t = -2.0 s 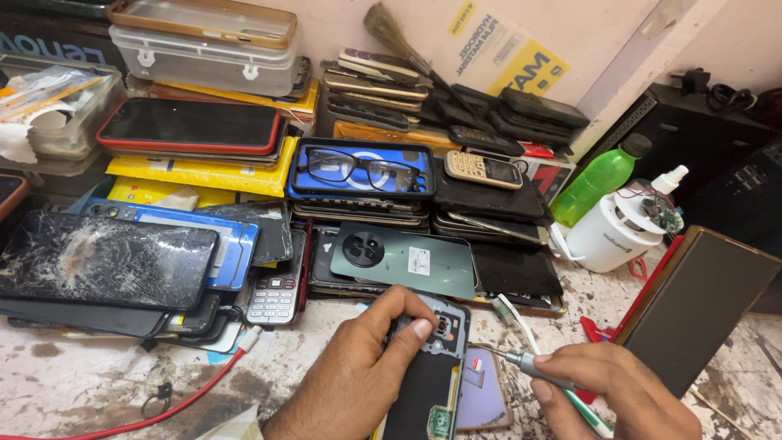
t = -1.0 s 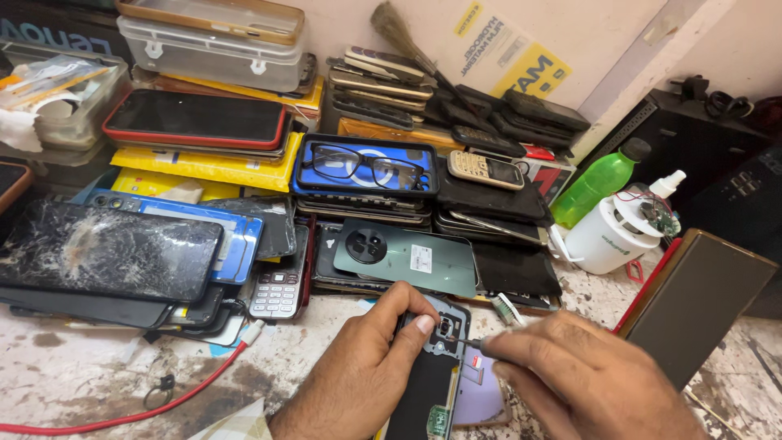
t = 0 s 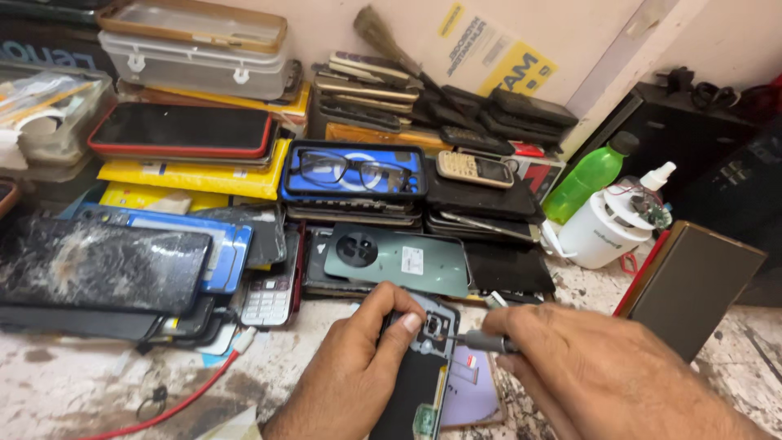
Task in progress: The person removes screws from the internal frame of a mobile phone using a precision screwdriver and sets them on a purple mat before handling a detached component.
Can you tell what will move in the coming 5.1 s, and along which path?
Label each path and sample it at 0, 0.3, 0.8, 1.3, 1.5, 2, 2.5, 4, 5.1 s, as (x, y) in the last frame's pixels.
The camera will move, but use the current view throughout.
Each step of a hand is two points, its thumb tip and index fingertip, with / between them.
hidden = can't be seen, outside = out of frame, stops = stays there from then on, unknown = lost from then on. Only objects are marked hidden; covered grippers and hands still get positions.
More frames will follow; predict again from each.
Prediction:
opened smartphone without back cover: (414, 376) (412, 375) (412, 374) (411, 373) (416, 372) (424, 376) (424, 377) (391, 341) (380, 352)
silver precision screwdriver: (489, 342) (483, 334) (485, 330) (484, 333) (518, 319) (500, 333) (495, 335) (522, 339) (494, 314)
left hand: (413, 315)/(410, 319) (412, 316)/(410, 321) (416, 318)/(416, 320) (418, 316)/(419, 325) (418, 306)/(429, 320) (416, 301)/(432, 332) (417, 303)/(431, 335) (333, 253)/(421, 266) (307, 261)/(409, 271)
right hand: (506, 362)/(515, 326) (495, 360)/(498, 320) (495, 354)/(495, 312) (490, 357)/(492, 322) (518, 340)/(527, 312) (501, 345)/(514, 322) (496, 344)/(507, 320) (533, 349)/(551, 332) (503, 318)/(516, 296)

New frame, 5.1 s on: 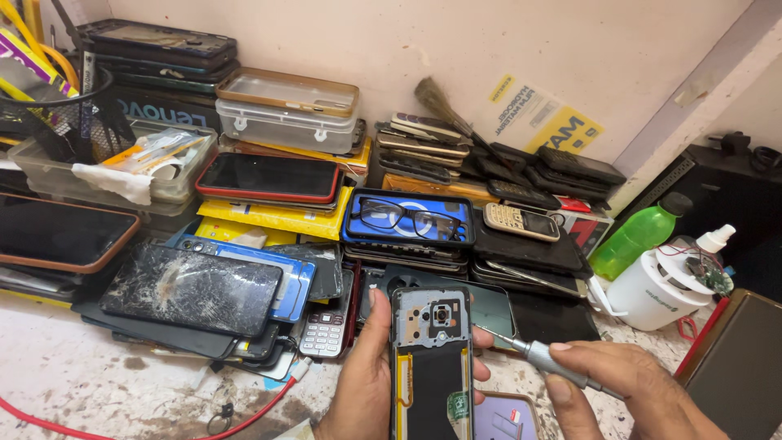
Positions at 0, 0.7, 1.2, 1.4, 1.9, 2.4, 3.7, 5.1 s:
opened smartphone without back cover: (433, 381) (400, 336) (395, 336) (395, 336) (394, 338) (396, 337) (402, 337) (412, 338)
silver precision screwdriver: (545, 358) (522, 425) (511, 420) (512, 417) (502, 420) (498, 410) (492, 405) outside
left hand: (372, 289)/(463, 307) (318, 259)/(422, 270) (315, 263)/(408, 261) (316, 262)/(414, 266) (317, 264)/(410, 265) (323, 266)/(417, 274) (334, 261)/(424, 272) (343, 259)/(427, 269)
right hand: (555, 363)/(568, 342) (535, 437)/(546, 418) (520, 432)/(527, 412) (522, 427)/(527, 409) (506, 430)/(512, 413) (523, 430)/(534, 410) (502, 425)/(510, 392) outside/(592, 436)

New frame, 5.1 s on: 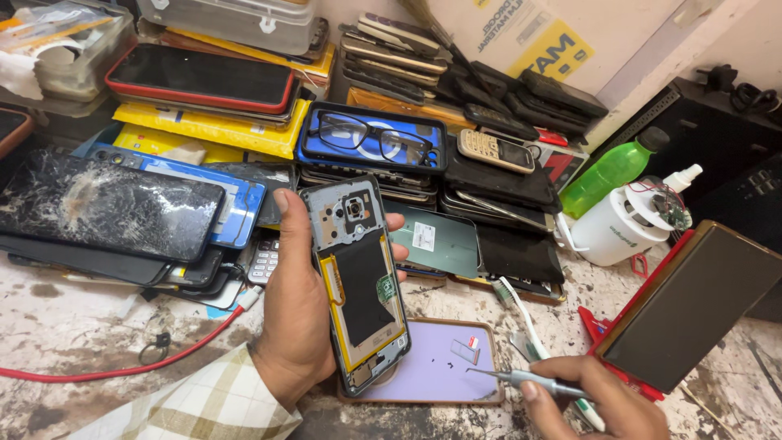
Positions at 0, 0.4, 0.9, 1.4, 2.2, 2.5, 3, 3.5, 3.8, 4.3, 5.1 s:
opened smartphone without back cover: (360, 285) (355, 293) (357, 294) (357, 293) (365, 302) (387, 327) (394, 339) (392, 337) (391, 335) (391, 335) (380, 285)
silver precision screwdriver: (525, 380) (501, 374) (458, 376) (452, 378) (471, 358) (500, 295) (487, 291) (485, 294) (483, 294) (482, 294) (471, 357)
left hand: (276, 194)/(380, 209) (261, 200)/(382, 222) (269, 202)/(386, 228) (267, 203)/(386, 228) (321, 211)/(362, 211) (387, 248)/(385, 205) (415, 273)/(424, 270) (412, 270)/(421, 269) (412, 269)/(421, 268) (411, 270)/(423, 266) (367, 267)/(372, 184)
right hand: (529, 384)/(541, 373) (508, 378)/(524, 366) (469, 383)/(481, 370) (463, 383)/(473, 372) (479, 364)/(491, 349) (506, 309)/(517, 287) (492, 304)/(498, 281) (488, 307)/(498, 283) (485, 306)/(495, 285) (483, 309)/(494, 287) (478, 367)/(479, 353)

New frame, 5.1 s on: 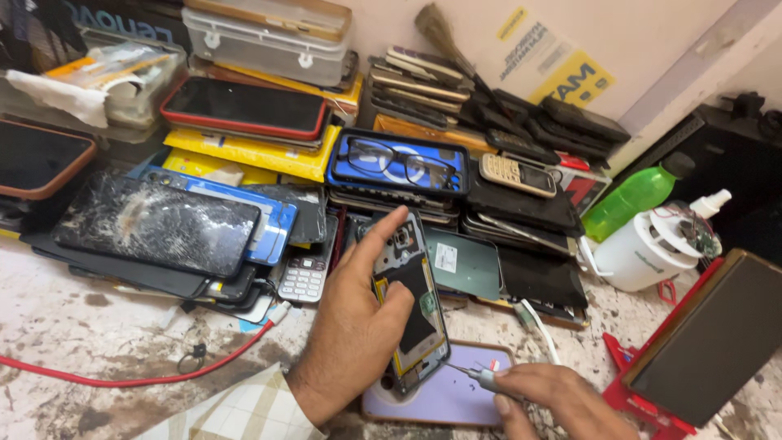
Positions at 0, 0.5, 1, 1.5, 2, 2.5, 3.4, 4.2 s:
silver precision screwdriver: (495, 381) (484, 383) (475, 388) (479, 383) (480, 385) (468, 382) (534, 398) (531, 397)
left hand: (396, 288)/(402, 210) (398, 289)/(401, 212) (397, 290)/(398, 210) (394, 292)/(398, 213) (397, 292)/(400, 212) (397, 288)/(400, 210) (398, 292)/(401, 216) (393, 292)/(392, 222)
right hand: (502, 392)/(503, 378) (484, 397)/(485, 379) (485, 403)/(486, 368) (492, 399)/(502, 377) (484, 401)/(489, 370) (470, 394)/(470, 367) (533, 398)/(538, 393) (537, 403)/(540, 388)

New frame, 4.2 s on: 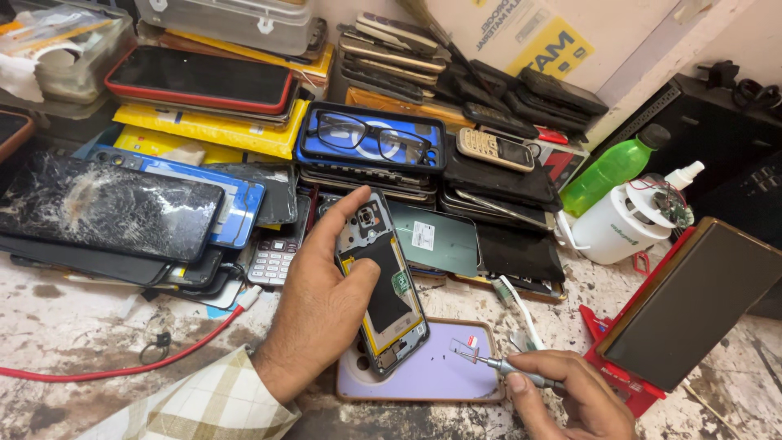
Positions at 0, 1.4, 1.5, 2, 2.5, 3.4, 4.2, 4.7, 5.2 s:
silver precision screwdriver: (508, 368) (464, 252) (462, 252) (456, 254) (457, 256) (458, 368) (453, 376) stops
left hand: (365, 266)/(364, 191) (394, 246)/(407, 231) (394, 245)/(406, 235) (391, 249)/(399, 243) (395, 253)/(398, 235) (368, 264)/(379, 204) stops
right hand: (515, 373)/(518, 359) (473, 254)/(467, 242) (471, 253)/(465, 241) (462, 260)/(460, 242) (460, 265)/(463, 243) (461, 381)/(462, 370) (461, 396)/(472, 362) (465, 391)/(476, 359) (458, 390)/(468, 357)

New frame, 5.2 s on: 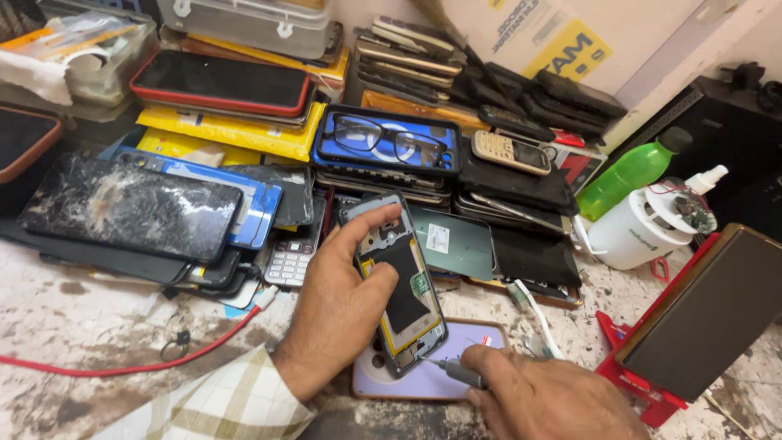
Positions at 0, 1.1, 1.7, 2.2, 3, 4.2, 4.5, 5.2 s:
silver precision screwdriver: (463, 373) (550, 362) (526, 351) (481, 267) (468, 264) stops
left hand: (385, 265)/(396, 208) (381, 269)/(392, 209) (389, 265)/(399, 216) (408, 252)/(415, 240) (405, 249)/(410, 248) (404, 249)/(409, 246) (400, 249)/(408, 247) (404, 247)/(414, 246)
right hand: (472, 391)/(482, 358) (551, 365)/(551, 345) (535, 360)/(535, 343) (486, 281)/(489, 256) (473, 277)/(475, 254) (472, 282)/(477, 260) stops

